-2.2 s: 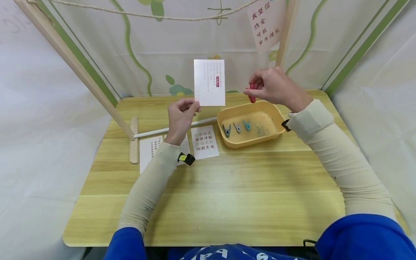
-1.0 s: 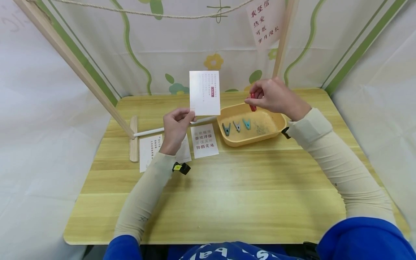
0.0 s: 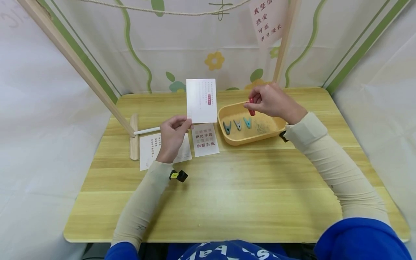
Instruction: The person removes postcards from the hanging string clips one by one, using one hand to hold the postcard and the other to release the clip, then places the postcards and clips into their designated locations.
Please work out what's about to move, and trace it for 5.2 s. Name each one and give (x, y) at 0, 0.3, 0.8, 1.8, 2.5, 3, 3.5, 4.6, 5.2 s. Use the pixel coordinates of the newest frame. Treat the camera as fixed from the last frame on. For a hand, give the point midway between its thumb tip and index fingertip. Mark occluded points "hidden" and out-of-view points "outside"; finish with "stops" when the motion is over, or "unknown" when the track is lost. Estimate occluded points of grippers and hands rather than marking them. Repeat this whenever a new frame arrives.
white postcard with red label: (202, 100) (201, 104) (200, 108) (200, 116) (199, 123) (196, 125) (201, 135) (208, 155) (211, 164)
red clothespin: (252, 107) (252, 108) (252, 109) (252, 111) (255, 113) (256, 115) (258, 116) (259, 121) (258, 122)
left hand: (191, 119) (190, 122) (189, 126) (189, 134) (189, 142) (188, 145) (190, 155) (195, 174) (198, 182)
right hand: (249, 104) (250, 105) (250, 106) (249, 108) (252, 111) (254, 112) (256, 113) (259, 117) (256, 117)

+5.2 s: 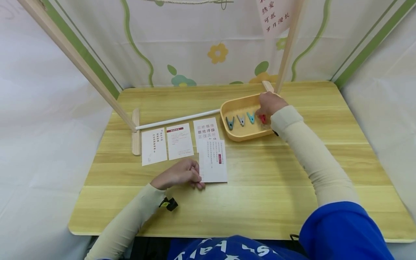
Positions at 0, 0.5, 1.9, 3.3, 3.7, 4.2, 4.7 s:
white postcard with red label: (213, 161) (214, 167) (214, 174) stops
left hand: (200, 179) (202, 187) (201, 195) (205, 141) (204, 129) (204, 120) (205, 109)
right hand: (260, 113) (261, 114) (260, 114) (255, 97) (256, 93) (258, 89) (260, 83)

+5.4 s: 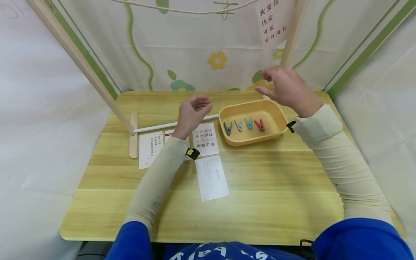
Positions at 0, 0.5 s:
left hand: (210, 101) (216, 93)
right hand: (260, 82) (263, 74)

